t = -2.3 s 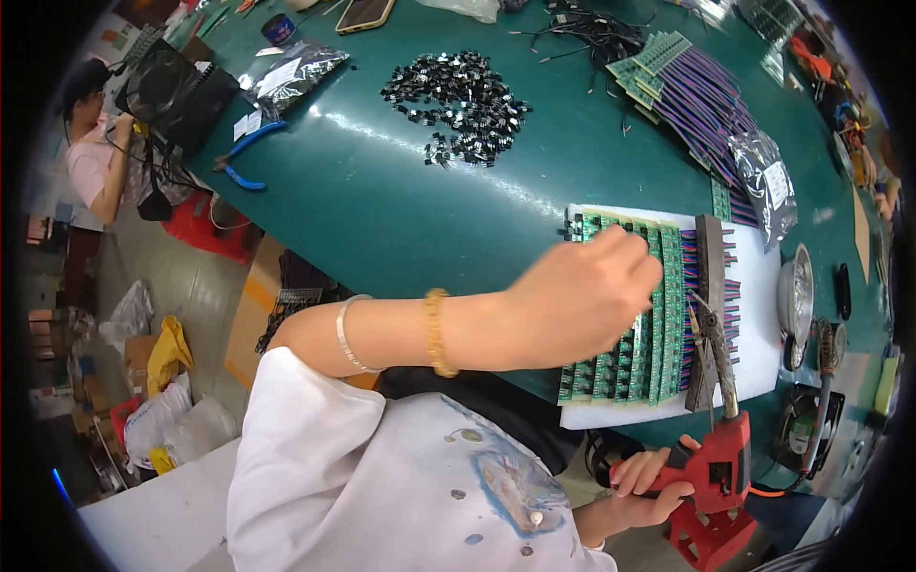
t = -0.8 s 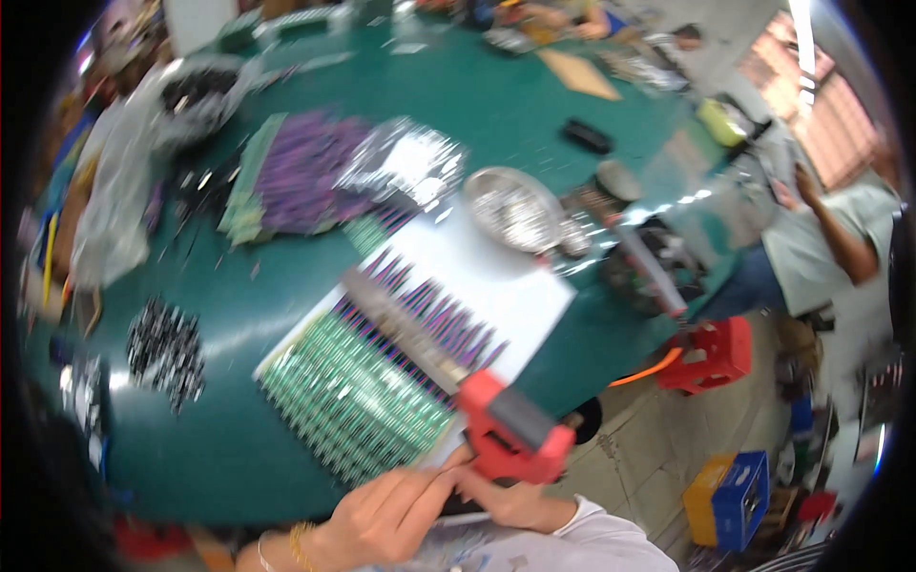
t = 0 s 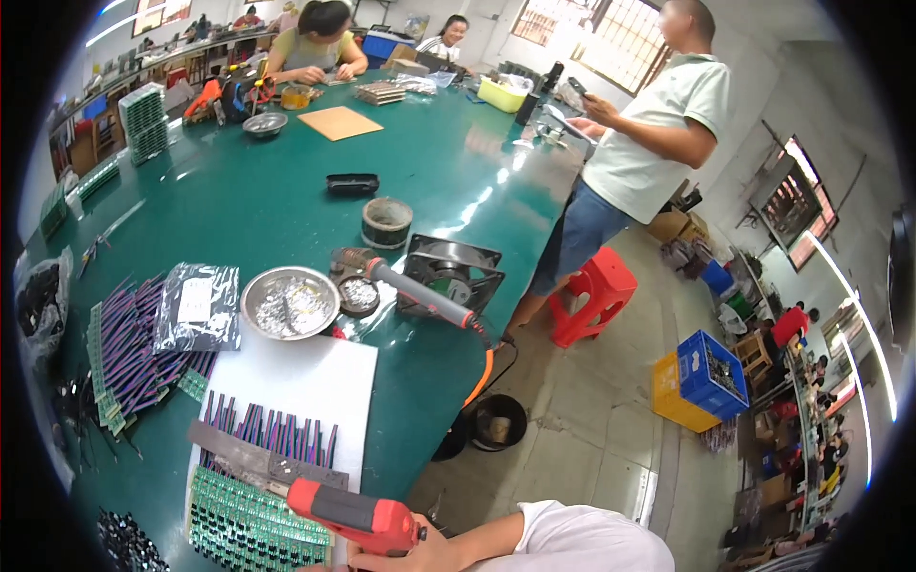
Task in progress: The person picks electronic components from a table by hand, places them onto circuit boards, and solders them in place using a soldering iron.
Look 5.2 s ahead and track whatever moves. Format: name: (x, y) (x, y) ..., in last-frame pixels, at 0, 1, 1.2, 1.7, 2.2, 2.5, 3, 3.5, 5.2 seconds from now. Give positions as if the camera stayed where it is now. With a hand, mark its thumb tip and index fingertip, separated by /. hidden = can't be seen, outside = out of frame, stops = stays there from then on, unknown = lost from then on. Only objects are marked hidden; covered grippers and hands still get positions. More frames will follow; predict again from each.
red soldering gun: (326, 505) (332, 509) (326, 514) (296, 525) (411, 479) (421, 445) (429, 471) (436, 477) (442, 489)
left hand: (351, 571)/(342, 569) outside/(341, 570) outside outside (265, 556)/(254, 552) (264, 540)/(252, 534) stops
right hand: (355, 568)/(344, 536) (361, 569)/(354, 545) (358, 569)/(350, 546) (337, 569)/(328, 538) (430, 549)/(407, 526) (460, 513)/(405, 468) (481, 521)/(414, 491) (503, 518)/(432, 515) (504, 544)/(422, 519)

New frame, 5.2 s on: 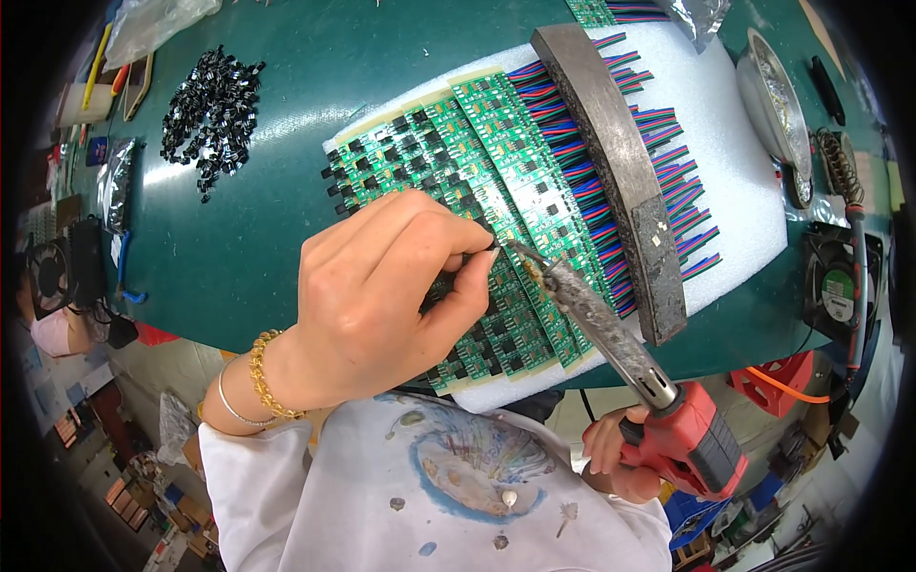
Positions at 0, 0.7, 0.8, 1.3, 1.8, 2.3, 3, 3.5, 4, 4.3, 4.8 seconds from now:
red soldering gun: (673, 415) (671, 417) (671, 421) (666, 423) (681, 417) (731, 373) (721, 371) (713, 362) (723, 350) (732, 369) (691, 416)
small black electronic component: hidden hidden hidden hidden hidden hidden (218, 192) (570, 437) (537, 336) (511, 267) (501, 260)
right hand: (628, 512)/(617, 404) (610, 469)/(610, 462) (604, 476)/(602, 465) (604, 485)/(597, 459) (603, 472)/(597, 441) (693, 459)/(681, 359) (685, 454)/(675, 364) (579, 427)/(658, 357) (592, 419)/(666, 358) (623, 429)/(674, 367) (646, 504)/(643, 408)

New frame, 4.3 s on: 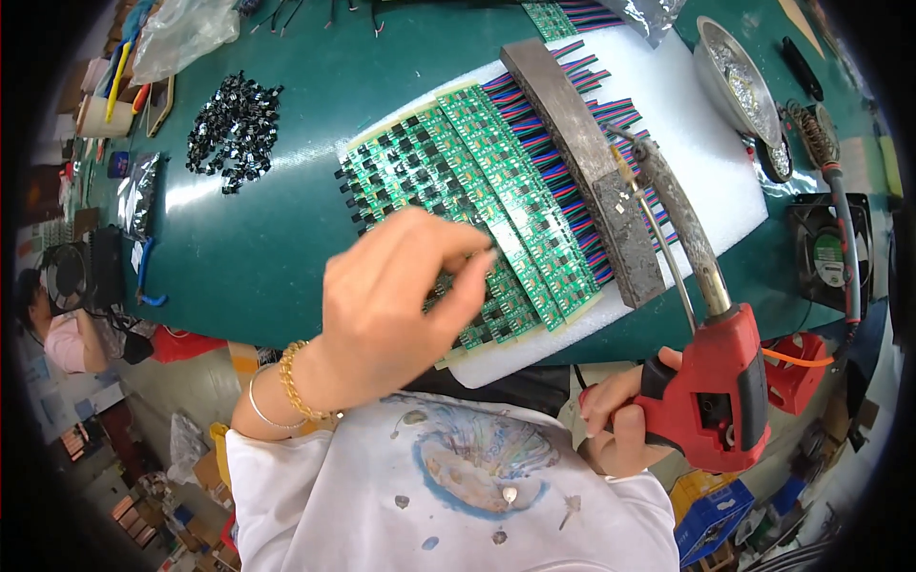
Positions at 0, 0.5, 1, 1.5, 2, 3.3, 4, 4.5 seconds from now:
red soldering gun: (721, 336) (688, 391) (678, 397) (662, 408) (675, 411) (703, 373) (721, 332) (722, 345)
left hand: (478, 266)/(488, 257) (464, 250)/(467, 239) (460, 251)/(468, 239) (458, 251)/(466, 239) (457, 254)/(466, 242) (463, 249)/(461, 242) (244, 190)/(239, 189) (303, 240)/(309, 215)
right hand: (619, 405)/(664, 341) (651, 484)/(640, 388) (626, 491)/(612, 406) (599, 483)/(596, 455) (607, 480)/(604, 448) (662, 460)/(654, 371) (702, 411)/(679, 331) (676, 429)/(665, 338)

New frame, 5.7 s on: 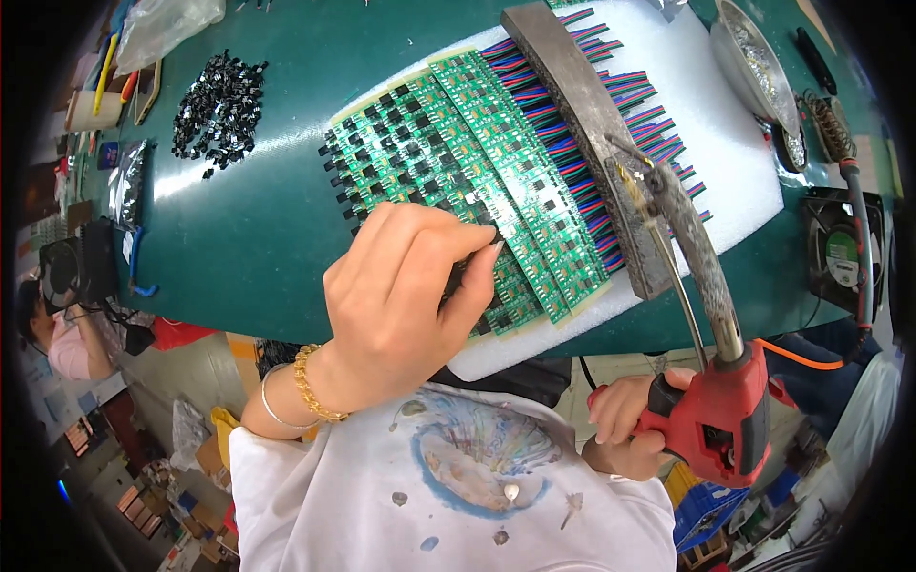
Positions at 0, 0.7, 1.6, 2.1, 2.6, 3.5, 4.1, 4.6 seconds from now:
red soldering gun: (730, 376) (674, 402) (685, 405) (678, 411) (684, 406) (856, 276) (815, 314) (804, 322)
left hand: (476, 246)/(478, 236) (469, 244)/(481, 229) (473, 254)/(476, 241) (475, 254)/(478, 241) (478, 251)/(482, 238) (325, 212)/(306, 209) (264, 155)/(259, 153) (252, 165)/(253, 156)
right hand: (657, 414)/(679, 327) (618, 472)/(609, 448) (609, 471)/(600, 440) (610, 470)/(612, 396) (630, 475)/(622, 380) (830, 292)/(813, 280) (766, 381)/(786, 309) (753, 398)/(765, 314)

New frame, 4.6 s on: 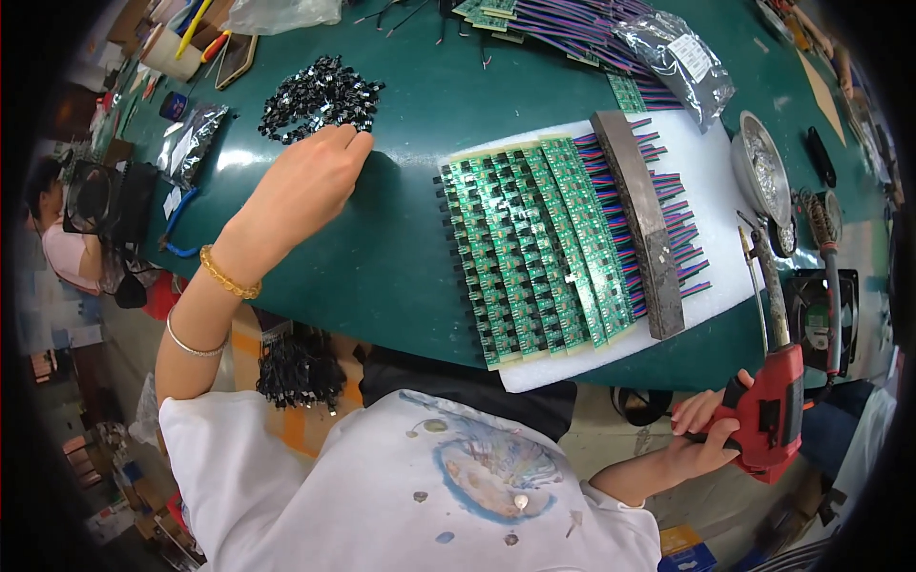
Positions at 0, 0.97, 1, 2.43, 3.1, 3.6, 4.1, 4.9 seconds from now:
red soldering gun: (779, 369) (712, 345) (709, 344) (671, 456) (677, 448) (685, 438) (720, 402) (733, 374)
left hand: (339, 171)/(345, 163) (569, 414)/(611, 398) (565, 415)/(608, 398) (533, 299)/(555, 289) (534, 296)/(556, 286) (536, 297)/(558, 287) (541, 295)/(554, 289) (301, 164)/(295, 153)
right hand: (734, 427)/(747, 366) (605, 408)/(638, 379) (599, 410)/(625, 384) (596, 522)/(616, 455) (647, 513)/(630, 452) (656, 510)/(641, 433) (684, 480)/(674, 397) (711, 437)/(695, 373)

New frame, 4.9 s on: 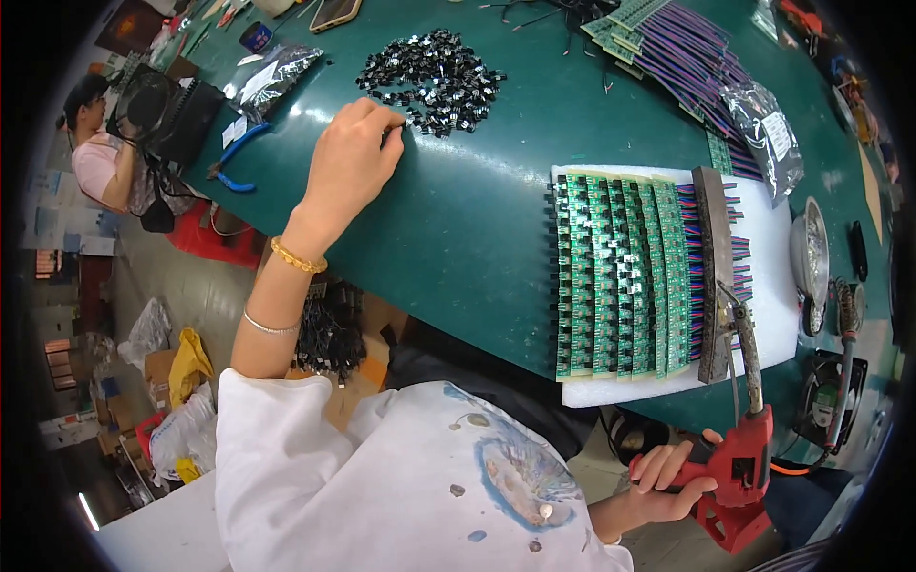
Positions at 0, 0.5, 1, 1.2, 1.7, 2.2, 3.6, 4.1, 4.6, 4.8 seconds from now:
red soldering gun: (750, 432) (748, 436) (740, 406) (737, 401) (737, 403) (720, 485) (673, 500) (677, 499) stops
small black electronic component: (402, 126) (440, 147) (532, 279) (568, 337) (632, 452) (635, 345) stops
left hand: (395, 130)/(392, 118) (435, 152)/(450, 144) (621, 457)/(653, 452) (631, 474)/(660, 464) (608, 442)/(639, 429) (615, 340)/(633, 335) (610, 335)/(633, 334) unknown
right hand: (719, 484)/(717, 424) (712, 492)/(713, 427) (634, 453)/(695, 404) (629, 460)/(688, 406) (628, 450)/(689, 411) (652, 538)/(678, 468) (633, 521)/(627, 523) (616, 546)/(634, 495) (622, 522)/(618, 511) (627, 534)/(636, 489)

